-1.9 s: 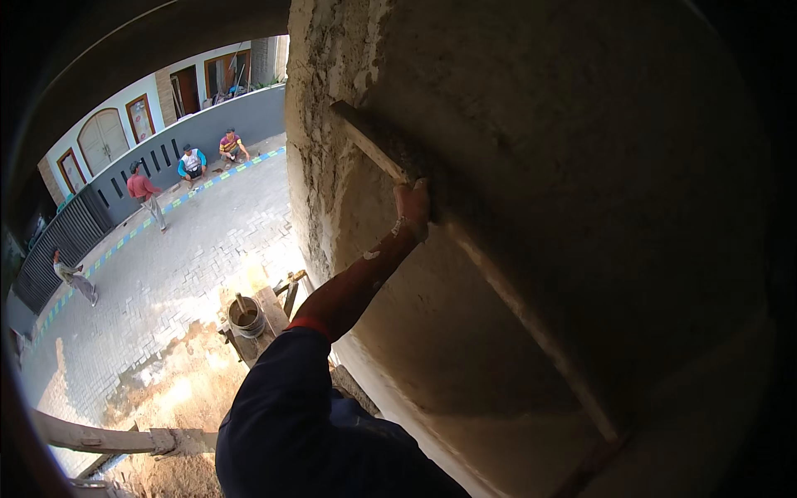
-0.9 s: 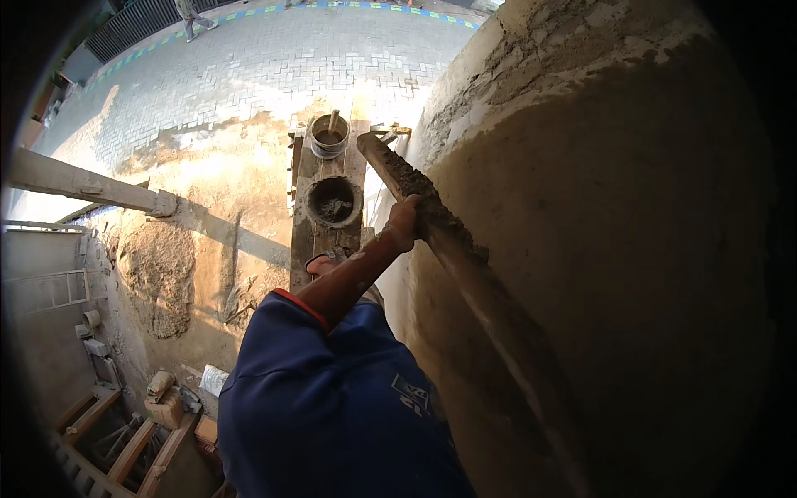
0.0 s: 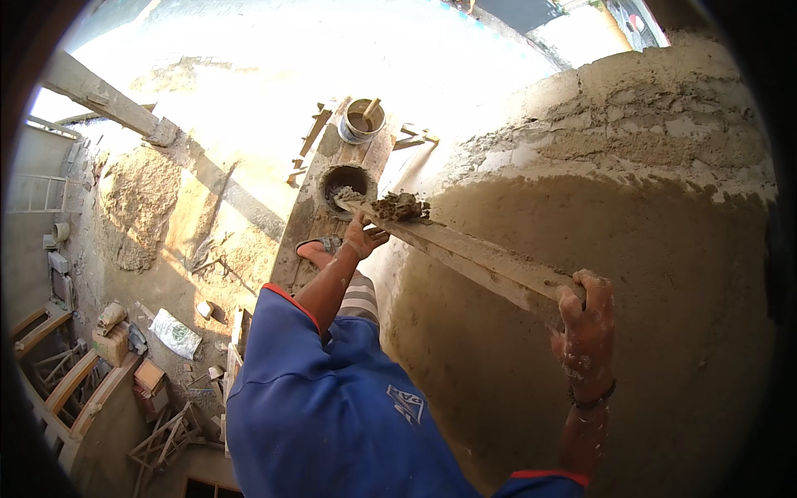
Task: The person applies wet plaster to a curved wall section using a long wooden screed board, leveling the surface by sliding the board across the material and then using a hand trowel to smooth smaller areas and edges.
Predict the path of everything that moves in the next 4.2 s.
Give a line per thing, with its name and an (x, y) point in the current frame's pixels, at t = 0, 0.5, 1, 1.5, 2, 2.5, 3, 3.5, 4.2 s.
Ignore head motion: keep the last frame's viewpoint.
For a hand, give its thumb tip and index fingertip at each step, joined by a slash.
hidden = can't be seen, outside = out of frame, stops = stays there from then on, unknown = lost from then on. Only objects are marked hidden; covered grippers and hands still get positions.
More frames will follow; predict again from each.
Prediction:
long wooden screed board: (458, 251) (458, 254) (452, 262) (474, 259) (467, 260) (494, 365) (498, 357) (528, 356) (618, 310)
left hand: (357, 211)/(374, 220) (393, 219)/(376, 204) (400, 216)/(407, 215) (445, 210)/(442, 183) (445, 237)/(444, 212) (369, 222)/(385, 231) (485, 241)/(476, 243) (563, 289)/(546, 278) (670, 239)/(657, 222)
right hand: (558, 313)/(566, 297) (553, 311)/(556, 299) (543, 318)/(545, 305) (541, 327)/(564, 304) (519, 320)/(562, 280) (605, 473)/(641, 459) outside (451, 495)/outside (492, 471)/(507, 479)

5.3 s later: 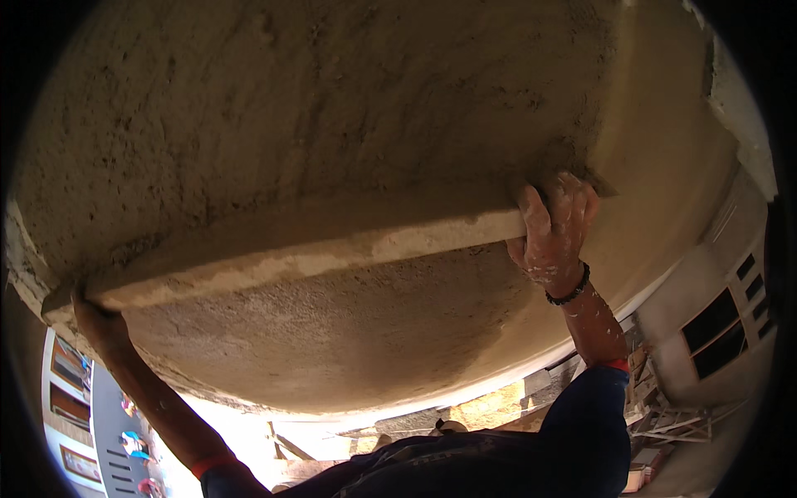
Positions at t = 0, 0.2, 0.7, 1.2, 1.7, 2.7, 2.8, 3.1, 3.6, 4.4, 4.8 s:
long wooden screed board: (330, 239) (320, 238) (359, 253) (345, 214) (181, 218) (195, 188) (182, 169) (164, 86) (256, 208) (202, 5) (281, 223)
left hand: (87, 285)/(81, 272) (84, 281)/(91, 267) (122, 298)/(134, 281) (102, 277)/(114, 258) (65, 240)/(79, 234) (78, 209)/(97, 211) (65, 199)/(83, 197) (29, 184)/(39, 182) (128, 233)/(147, 232) unknown
right hand: (523, 216)/(523, 185) (521, 215)/(514, 183) (574, 218)/(577, 188) (565, 178)/(560, 145) (582, 163)/(596, 121) (603, 167)/(618, 135) (604, 152)/(619, 119) (555, 56)/(562, 5) (620, 158)/(624, 123) outside (584, 164)/(594, 118)

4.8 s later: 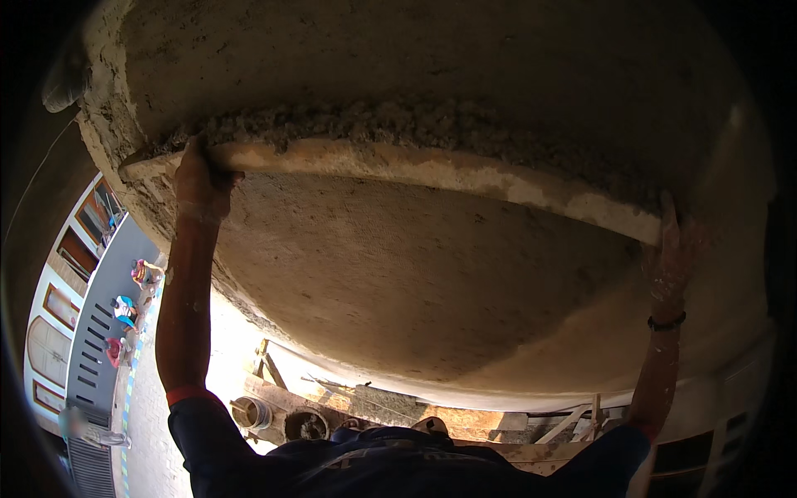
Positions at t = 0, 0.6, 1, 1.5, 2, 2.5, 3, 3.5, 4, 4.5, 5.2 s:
long wooden screed board: (405, 162) (436, 297) (404, 342) (378, 387) (331, 396) (303, 408) (315, 394) (350, 391) (383, 292) (407, 228) outside
left hand: (201, 134)/(219, 129) (274, 270)/(282, 254) (284, 324)/(291, 313) (318, 389)/(323, 380) (307, 413)/(314, 400) (303, 436)/(307, 425) (306, 423)/(314, 410) (309, 387)/(319, 383) (298, 266)/(296, 277) (279, 191)/(281, 199) outside
right hand: (644, 228)/(666, 195) (614, 315)/(628, 294) (658, 320)/(689, 294) (644, 273)/(668, 237) (378, 329)/(370, 279) (287, 418)/(258, 381) (258, 433)/(234, 358) (592, 305)/(612, 257) (609, 319)/(625, 301) (617, 287)/(630, 271) unknown

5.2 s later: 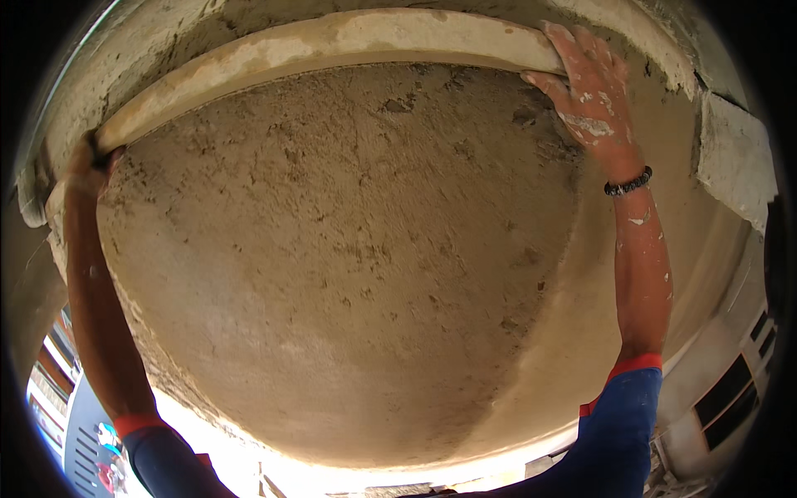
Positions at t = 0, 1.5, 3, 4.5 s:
long wooden screed board: (324, 40) (289, 36) (272, 103) (316, 110)
left hand: (90, 127)/(104, 127) (108, 107)/(120, 120) (130, 111)/(143, 117) (121, 166)/(133, 162)
right hand: (535, 74)/(547, 26) (565, 69)/(572, 26) (596, 170)/(611, 139) (591, 158)/(606, 116)

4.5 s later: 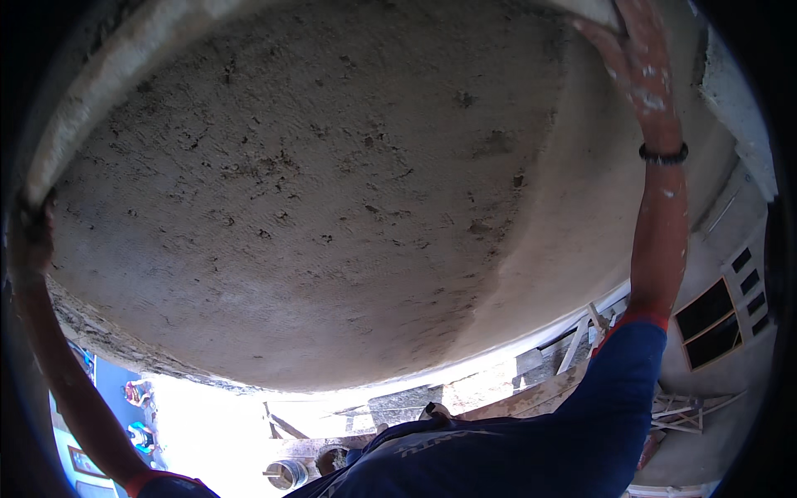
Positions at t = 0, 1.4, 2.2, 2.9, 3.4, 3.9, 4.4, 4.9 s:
long wooden screed board: (168, 25) outside (326, 329) (351, 388) (338, 432) (308, 455) (301, 472) outside

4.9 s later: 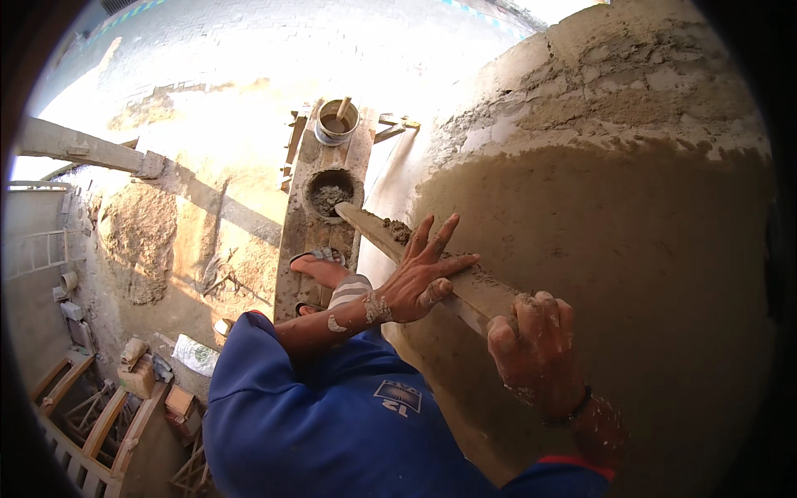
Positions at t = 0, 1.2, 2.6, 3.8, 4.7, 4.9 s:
long wooden screed board: (430, 268) (463, 295) (539, 376) (744, 384) (725, 358) (697, 356)
left hand: (453, 287)/(472, 259) (363, 211)/(359, 207) (503, 236)/(498, 233) unknown
right hand: (502, 325)/(508, 328) (575, 377)/(577, 376) outside outside outside outside

